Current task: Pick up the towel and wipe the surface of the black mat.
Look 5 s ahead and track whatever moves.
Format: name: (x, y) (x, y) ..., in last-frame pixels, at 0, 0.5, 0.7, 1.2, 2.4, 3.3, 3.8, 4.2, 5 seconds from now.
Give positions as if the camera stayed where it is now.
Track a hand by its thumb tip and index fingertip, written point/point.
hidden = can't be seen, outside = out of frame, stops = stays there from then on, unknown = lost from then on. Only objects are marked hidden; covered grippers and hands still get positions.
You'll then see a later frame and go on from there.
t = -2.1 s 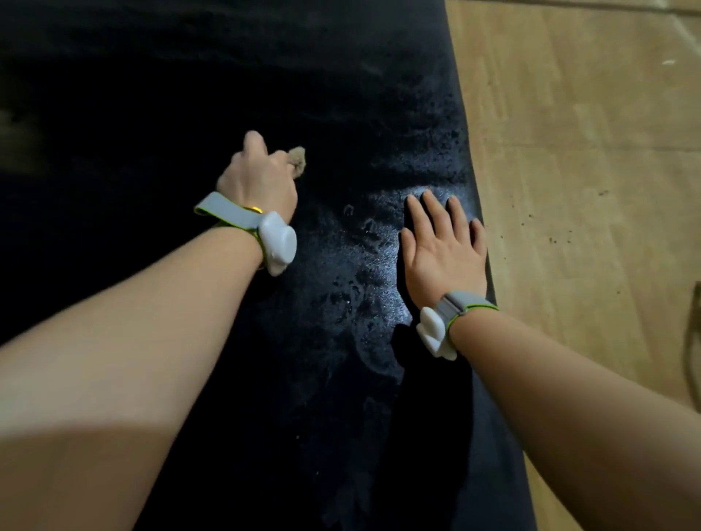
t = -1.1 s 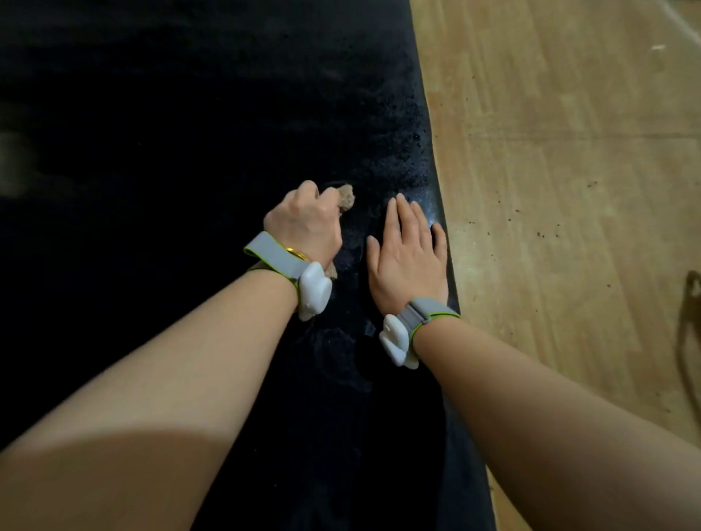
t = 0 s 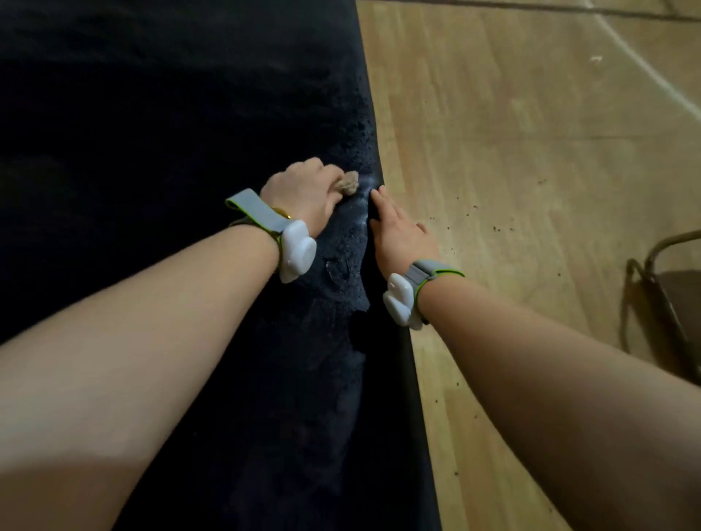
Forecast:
small brown towel: (345, 184) (285, 228) (317, 197) (275, 284) (137, 257) (203, 396) (253, 473) (211, 473) outside
left hand: (340, 188)/(339, 170) (258, 306)/(249, 202) (222, 326)/(249, 220) (284, 331)/(290, 208) (128, 284)/(132, 249) (166, 457)/(208, 408) outside/(264, 473) outside/(218, 477) outside
right hand: (374, 219)/(370, 184) (294, 214)/(264, 196) (336, 186)/(325, 177) (260, 297)/(259, 275) (325, 262)/(339, 220) (298, 390)/(301, 339) (301, 389)/(304, 339) (314, 434)/(307, 376) outside

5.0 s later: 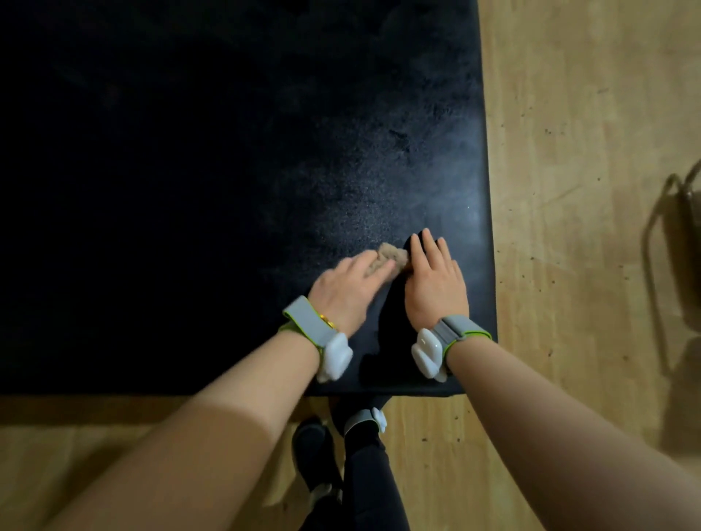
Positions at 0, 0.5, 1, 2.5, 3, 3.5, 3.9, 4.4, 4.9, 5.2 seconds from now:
small brown towel: (389, 259) (385, 299) (334, 290) (498, 357) (496, 311) (470, 231) (494, 245) (494, 186) (498, 133) (453, 81)
left hand: (361, 288)/(385, 266) (372, 346)/(391, 317) (320, 324)/(337, 294) (479, 381)/(472, 376) (478, 331)/(491, 317) (451, 261)/(473, 237) (478, 263)/(480, 262) (479, 203)/(487, 197) (491, 148)/(502, 138) (442, 99)/(444, 86)
right hand: (416, 271)/(418, 229) (408, 272)/(410, 234) (409, 267)/(410, 233) (506, 349)/(483, 298) (530, 298)/(504, 253) (514, 234)/(490, 196) (519, 220)/(491, 183) (503, 175)/(481, 149) (517, 147)/(492, 136) (520, 128)/(494, 108)

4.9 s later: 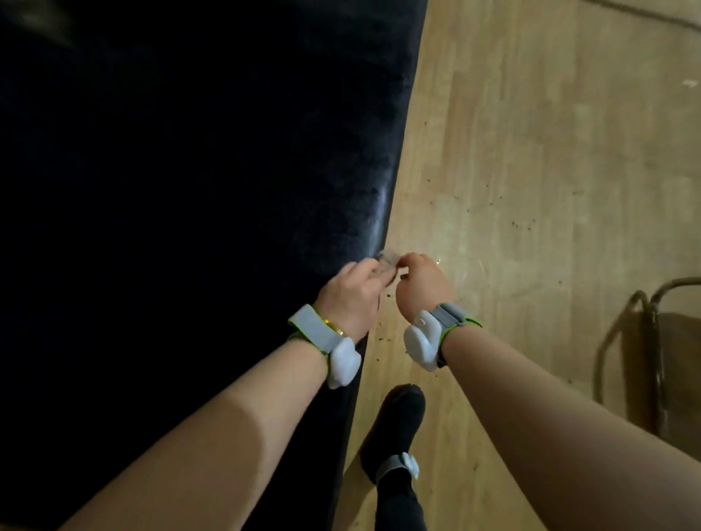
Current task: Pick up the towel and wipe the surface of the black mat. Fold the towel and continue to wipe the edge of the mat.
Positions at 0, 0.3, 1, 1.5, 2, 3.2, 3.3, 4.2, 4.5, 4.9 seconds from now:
small brown towel: (384, 265) (348, 200) (376, 144) (490, 111) hidden hidden hidden hidden hidden hidden
left hand: (371, 282)/(392, 269) (331, 217)/(340, 201) (356, 143)/(363, 135) (489, 37)/(514, 58) unknown
right hand: (412, 278)/(395, 256) (416, 259)/(399, 228) (454, 224)/(431, 202) (527, 50)/(511, 43) unknown

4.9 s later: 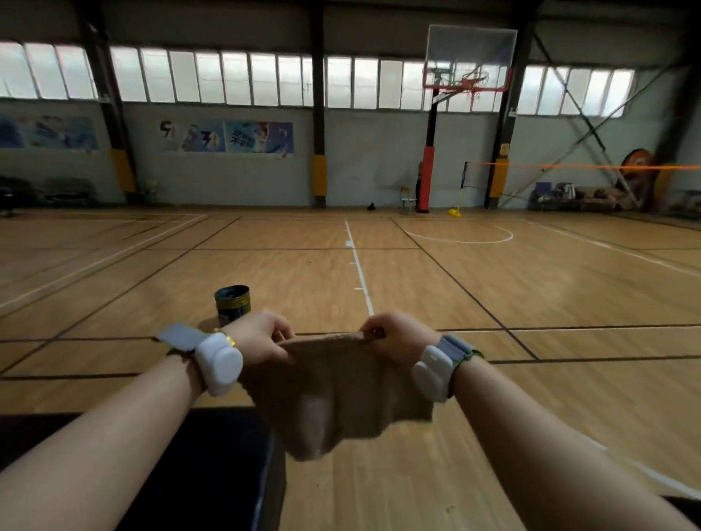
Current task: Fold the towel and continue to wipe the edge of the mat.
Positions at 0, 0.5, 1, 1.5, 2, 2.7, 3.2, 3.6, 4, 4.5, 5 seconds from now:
small brown towel: (334, 391) (313, 304) (319, 270) (327, 261) (304, 263) (257, 239) (223, 220) (177, 224) (139, 224) (85, 228) (33, 242)
left hand: (296, 358)/(297, 350) (249, 280)/(246, 283) (273, 239)/(259, 253) (286, 249)/(285, 253) (299, 249)/(300, 251) (256, 224)/(255, 226) (202, 209)/(203, 213) (159, 211)/(156, 214) (135, 227)/(126, 220) (77, 229)/(77, 229) (27, 238)/(27, 241)
right hand: (369, 342)/(359, 335) (364, 271)/(363, 269) (368, 243)/(369, 247) (359, 236)/(360, 241) (300, 245)/(305, 246) (254, 225)/(253, 223) (228, 213)/(231, 215) (179, 210)/(184, 213) (145, 221)/(138, 216) (85, 225)/(89, 223) (31, 236)/(28, 239)

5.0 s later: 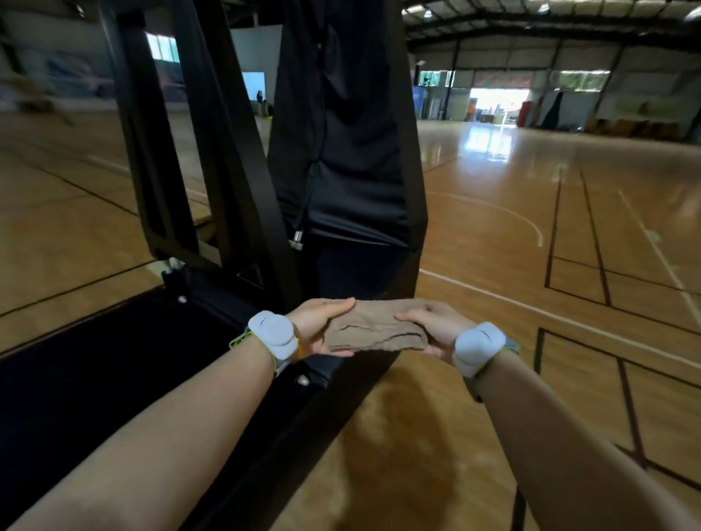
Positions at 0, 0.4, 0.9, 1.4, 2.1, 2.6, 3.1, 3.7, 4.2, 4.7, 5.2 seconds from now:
small brown towel: (375, 325) (302, 291) (228, 297) (196, 323) (231, 370) (238, 335) (231, 332) (233, 332) (218, 333) (189, 347) (222, 328)
left hand: (357, 308)/(364, 314) (275, 301)/(285, 283) (216, 306)/(210, 309) (208, 331)/(199, 322) (230, 376)/(223, 368) (188, 367)/(180, 372) (183, 363)/(173, 360) stops
right hand: (395, 315)/(395, 316) (325, 290)/(319, 275) (252, 290)/(240, 280) (198, 292)/(189, 327) (227, 352)/(233, 360) (238, 336)/(242, 337) (226, 338)/(231, 337) (235, 333)/(239, 331) (216, 333)/(220, 335) (192, 349)/(190, 349) (224, 327)/(229, 327)

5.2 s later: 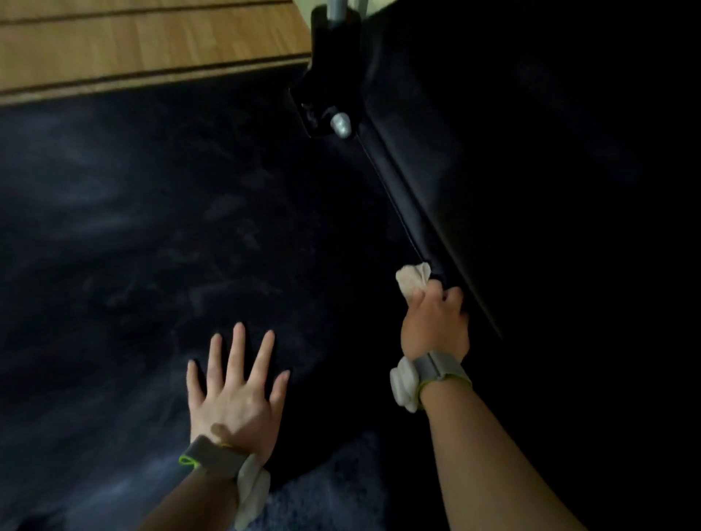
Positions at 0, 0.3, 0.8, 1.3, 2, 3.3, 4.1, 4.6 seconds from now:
small brown towel: (414, 281) (327, 343) (379, 362) (476, 382) (512, 429) outside outside outside
left hand: (282, 372)/(265, 331) (285, 376)/(268, 338) (285, 376)/(268, 333) (288, 375)/(269, 333) (280, 373)/(262, 333) outside/(261, 491) outside outside
right hand: (424, 287)/(431, 285) (347, 353)/(352, 354) (384, 395)/(391, 387) (475, 409)/(478, 399) (525, 454)/(535, 447) outside outside outside

